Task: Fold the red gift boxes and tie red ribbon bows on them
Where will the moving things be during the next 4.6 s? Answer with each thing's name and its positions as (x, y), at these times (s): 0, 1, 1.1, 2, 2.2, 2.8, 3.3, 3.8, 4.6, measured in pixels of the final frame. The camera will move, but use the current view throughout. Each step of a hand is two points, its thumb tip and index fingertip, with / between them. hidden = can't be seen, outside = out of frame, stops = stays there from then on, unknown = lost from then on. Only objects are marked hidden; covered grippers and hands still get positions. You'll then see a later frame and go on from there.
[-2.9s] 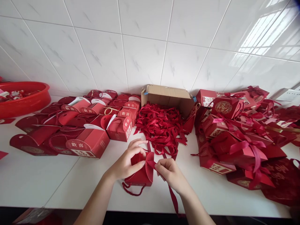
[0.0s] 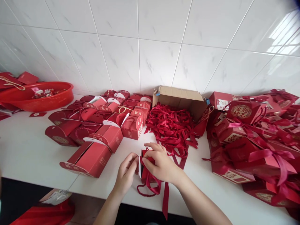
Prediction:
red gift box with cord handles: (150, 167) (155, 165) (155, 166) (154, 168) (154, 168) (154, 167) (153, 169) (156, 174) (153, 174)
red satin ribbon: (158, 181) (151, 158) (151, 159) (152, 165) (152, 165) (152, 160) (156, 160) (158, 147) (158, 157)
right hand: (145, 159)/(144, 162) (176, 163)/(163, 168) (177, 158)/(166, 159) (181, 152)/(176, 149) (174, 154)/(173, 164) (188, 145)/(185, 144) (201, 151)/(196, 148) (166, 140)/(158, 142) (164, 149)/(152, 150)

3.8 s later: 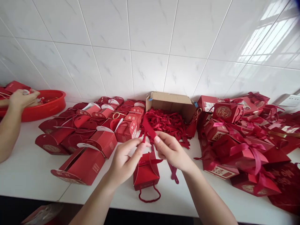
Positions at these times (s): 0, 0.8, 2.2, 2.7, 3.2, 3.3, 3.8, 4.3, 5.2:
red satin ribbon: (148, 147) (149, 157) (146, 168) (146, 168) (149, 162) (148, 163) (145, 167) (150, 159) (142, 167)
left hand: (146, 147)/(146, 149) (141, 147)/(144, 155) (139, 165)/(133, 163) (136, 166)/(126, 175) (146, 158)/(147, 161) (145, 161)/(147, 162) (135, 171)/(126, 188) (142, 162)/(147, 156) (139, 168)/(138, 172)
right hand: (154, 140)/(148, 142) (154, 149)/(144, 151) (152, 163)/(159, 168) (161, 167)/(165, 174) (149, 164)/(148, 154) (147, 165)/(145, 161) (149, 162)/(148, 166) (146, 167)/(149, 178) (145, 170)/(141, 167)

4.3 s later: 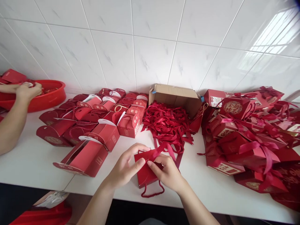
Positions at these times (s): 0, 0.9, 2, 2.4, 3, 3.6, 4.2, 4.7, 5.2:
red satin ribbon: (155, 154) (146, 162) (153, 163) (152, 164) (149, 167) (148, 173) (149, 174) (149, 173) (147, 172)
left hand: (147, 158)/(152, 151) (143, 162)/(142, 166) (145, 159)/(148, 160) (145, 160)/(146, 164) (142, 159)/(143, 164) (140, 159)/(141, 164) (140, 158)/(142, 162) (142, 156)/(147, 153) (138, 166)/(148, 158)
right hand: (150, 162)/(153, 173) (149, 164)/(145, 162) (153, 167)/(149, 161) (153, 169)/(149, 163) (159, 171)/(157, 164) (156, 164)/(141, 169) (156, 167)/(142, 174) (158, 166)/(143, 173) (154, 168)/(143, 174)

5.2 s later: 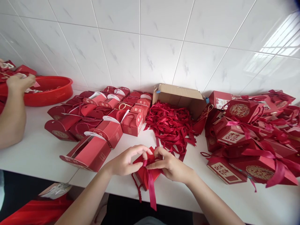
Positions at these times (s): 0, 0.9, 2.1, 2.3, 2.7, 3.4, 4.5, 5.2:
red gift box with cord handles: (147, 169) (149, 169) (151, 170) (151, 170) (151, 171) (151, 173) (154, 171) (155, 170)
red satin ribbon: (149, 171) (150, 168) (153, 167) (153, 167) (153, 168) (154, 168) (156, 165) (158, 163)
left hand: (140, 164)/(151, 157) (150, 159)/(150, 162) (154, 160)/(152, 164) (154, 158)/(152, 162) (155, 162)/(153, 165) (154, 164)/(151, 169) (155, 161)/(154, 166) (158, 159)/(156, 163)
right hand: (156, 166)/(145, 172) (159, 163)/(153, 169) (162, 166)/(173, 174) (160, 175)/(171, 183) (162, 167)/(163, 166) (158, 158)/(160, 162) (163, 155)/(167, 159) (171, 152)/(172, 159)

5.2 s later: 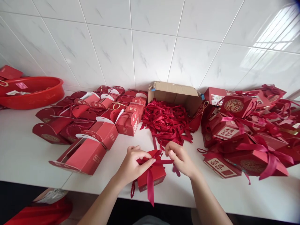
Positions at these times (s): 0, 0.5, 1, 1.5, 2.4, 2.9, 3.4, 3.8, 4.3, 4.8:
red gift box with cord handles: (150, 171) (150, 170) (151, 170) (151, 171) (151, 171) (151, 171) (149, 173) (150, 172) (179, 186) (268, 189)
red satin ribbon: (154, 162) (152, 166) (151, 166) (153, 165) (151, 168) (150, 165) (149, 166) (148, 167) (179, 177) (280, 183)
left hand: (153, 159)/(152, 162) (153, 157)/(150, 163) (154, 160)/(151, 166) (155, 163)/(153, 166) (157, 168)/(152, 168) (148, 148)/(154, 150) (149, 151)/(150, 147) (148, 150)/(148, 144) (139, 159)/(143, 155) (147, 164)/(141, 157)
right hand: (166, 151)/(167, 158) (160, 179)/(169, 188) (155, 189)/(164, 201) (159, 167)/(158, 162) (165, 163)/(167, 167) (161, 163)/(159, 157) (151, 165)/(154, 170) (150, 176)/(149, 158) (189, 212)/(185, 172) (266, 196)/(285, 189)

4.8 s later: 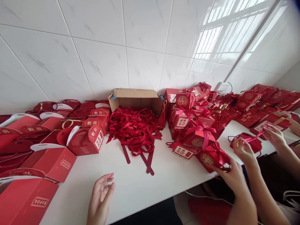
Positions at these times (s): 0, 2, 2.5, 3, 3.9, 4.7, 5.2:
red gift box with cord handles: (213, 159) (204, 152) stops
red satin ribbon: (217, 151) (208, 145) stops
red gift box with open white-lined flaps: (22, 201) (22, 201) (52, 204) (78, 206) (106, 174) (107, 171) (104, 172)
red satin ribbon: hidden hidden hidden hidden (159, 148) (139, 162) (137, 180)
right hand: (213, 164)/(221, 154) (242, 131)/(232, 133) (170, 169)/(166, 166) (142, 164)/(138, 164) (169, 138)/(171, 136) (145, 166)/(143, 172) (130, 198)/(125, 196)

